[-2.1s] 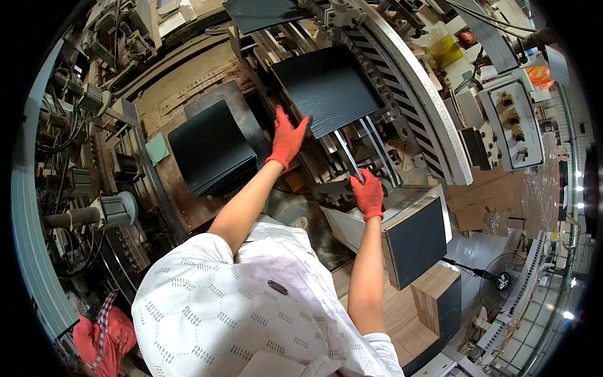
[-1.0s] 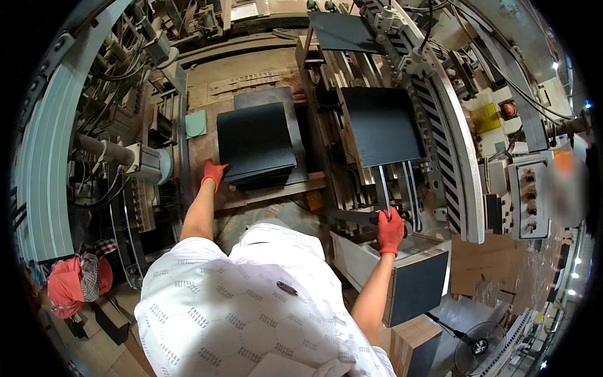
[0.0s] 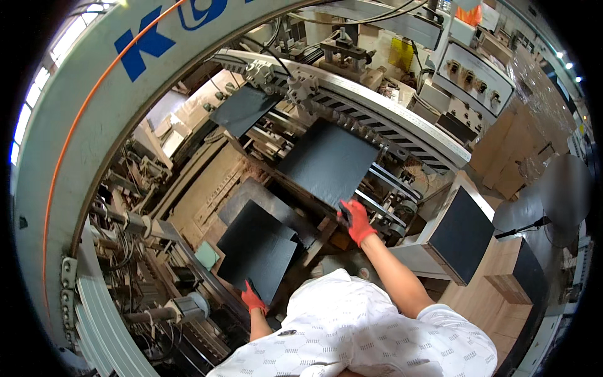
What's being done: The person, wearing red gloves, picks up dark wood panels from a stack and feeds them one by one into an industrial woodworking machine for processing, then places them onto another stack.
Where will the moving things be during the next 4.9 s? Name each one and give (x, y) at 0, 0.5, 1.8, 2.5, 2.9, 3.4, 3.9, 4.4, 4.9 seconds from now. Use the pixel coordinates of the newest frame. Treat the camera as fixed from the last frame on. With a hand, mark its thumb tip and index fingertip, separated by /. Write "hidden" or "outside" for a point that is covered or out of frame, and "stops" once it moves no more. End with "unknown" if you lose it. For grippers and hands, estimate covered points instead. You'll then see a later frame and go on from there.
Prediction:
dark wood panel: (329, 162) (347, 194) (465, 237) stops
dark wood panel: (257, 263) (270, 230) (340, 163) (327, 154) stops
left hand: (245, 279)/(248, 280) (253, 245)/(251, 242) (322, 177)/(318, 177) (310, 169)/(305, 169) (312, 166)/(306, 168) (333, 174)/(340, 189) (331, 170)/(337, 184) (332, 165)/(331, 176) (328, 167)/(329, 177)
right hand: (346, 202)/(346, 205) (367, 233)/(364, 226) (470, 263)/(484, 260) (391, 222)/(400, 207) (379, 217)/(384, 207) (385, 219)/(391, 209) stops

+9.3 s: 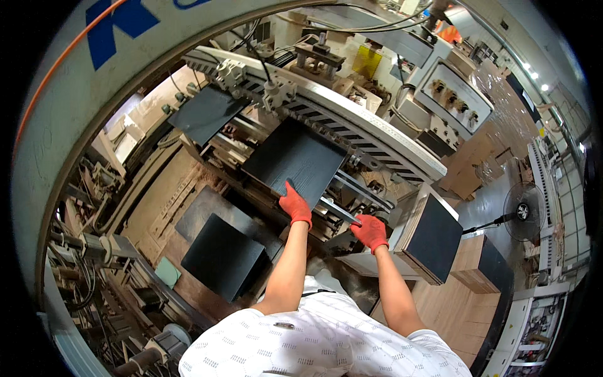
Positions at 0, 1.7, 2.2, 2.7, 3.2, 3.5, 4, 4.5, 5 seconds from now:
dark wood panel: (295, 163) (426, 249) (429, 249) (438, 243) (437, 242) stops
left hand: (286, 179)/(294, 187) (378, 251)/(377, 238) (385, 268)/(388, 251) (361, 247)/(359, 227) (326, 235)/(318, 219) (323, 205)/(316, 202) (324, 202)/(321, 204) (320, 209)/(318, 205) (330, 204)/(322, 205)
right hand: (353, 226)/(357, 224) (406, 299)/(412, 290) (420, 279)/(417, 283) (427, 261)/(429, 281) (431, 284)/(426, 298) (444, 282)/(440, 293) (455, 230)/(461, 228) (442, 199)/(440, 205) (441, 207)/(442, 210)

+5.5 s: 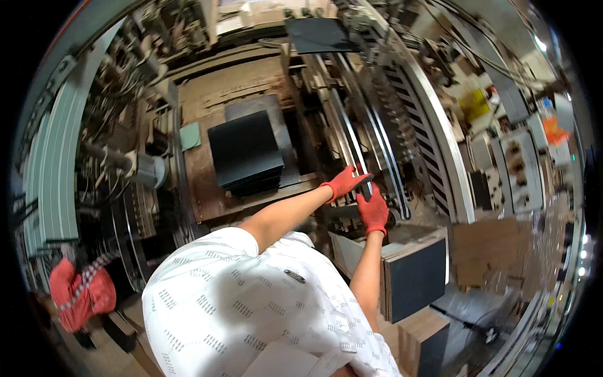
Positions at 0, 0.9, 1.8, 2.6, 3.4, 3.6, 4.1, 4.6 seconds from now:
dark wood panel: (244, 147) (252, 141) (258, 161) (318, 138) (356, 119) (356, 118) (356, 117) (350, 111)
left hand: (362, 175)/(352, 170) (255, 170)/(235, 170) (244, 186)/(248, 187) (284, 152)/(283, 148) (335, 127)/(330, 127) (337, 125)/(332, 123) (329, 119)/(336, 119) (325, 111)/(333, 115)
right hand: (359, 194)/(371, 184) (363, 195)/(369, 198) (362, 194)/(366, 196) (358, 192)/(365, 189) (356, 194)/(363, 192) (355, 193)/(363, 190) (355, 190)/(360, 190) (352, 185)/(354, 186)

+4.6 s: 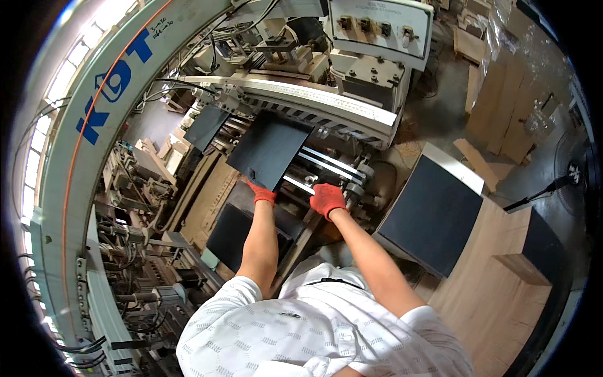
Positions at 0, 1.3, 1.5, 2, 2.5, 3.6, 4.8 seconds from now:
left hand: (253, 168)/(264, 162) (291, 172)/(279, 154) (340, 240)/(349, 198) (307, 369)/(318, 362) (328, 362)/(357, 343) (343, 367)/(367, 350) (298, 287)/(281, 275)
right hand: (314, 196)/(321, 195) (315, 194)/(319, 193) (321, 195)/(324, 194) (318, 191)/(322, 186) (318, 192)/(320, 186) (319, 197)/(320, 191) (326, 190)/(330, 187)

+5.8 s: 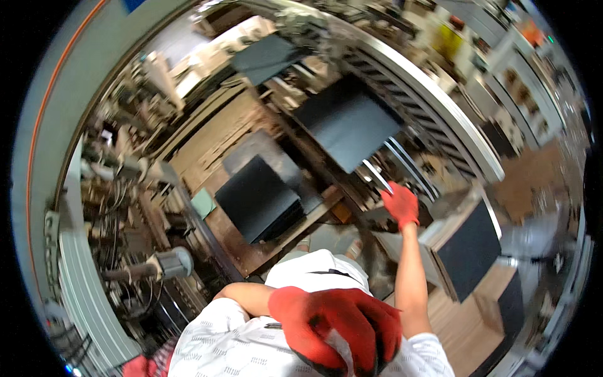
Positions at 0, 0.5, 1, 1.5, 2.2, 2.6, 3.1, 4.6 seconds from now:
dark wood panel: (348, 122) (348, 122) (348, 122) (348, 122) (348, 122) (348, 122) (348, 122) (359, 164)
left hand: outside (248, 339)/(280, 339) (215, 310)/(290, 351) outside/(340, 357) outside/(382, 369) outside outside/(495, 293) (300, 181)/(301, 172)
right hand: (383, 191)/(387, 192) (383, 192)/(389, 194) (384, 192)/(388, 193) (382, 187)/(391, 188) (382, 189)/(387, 190) (384, 191)/(389, 192) (380, 190)/(384, 189) (369, 213)/(365, 211)

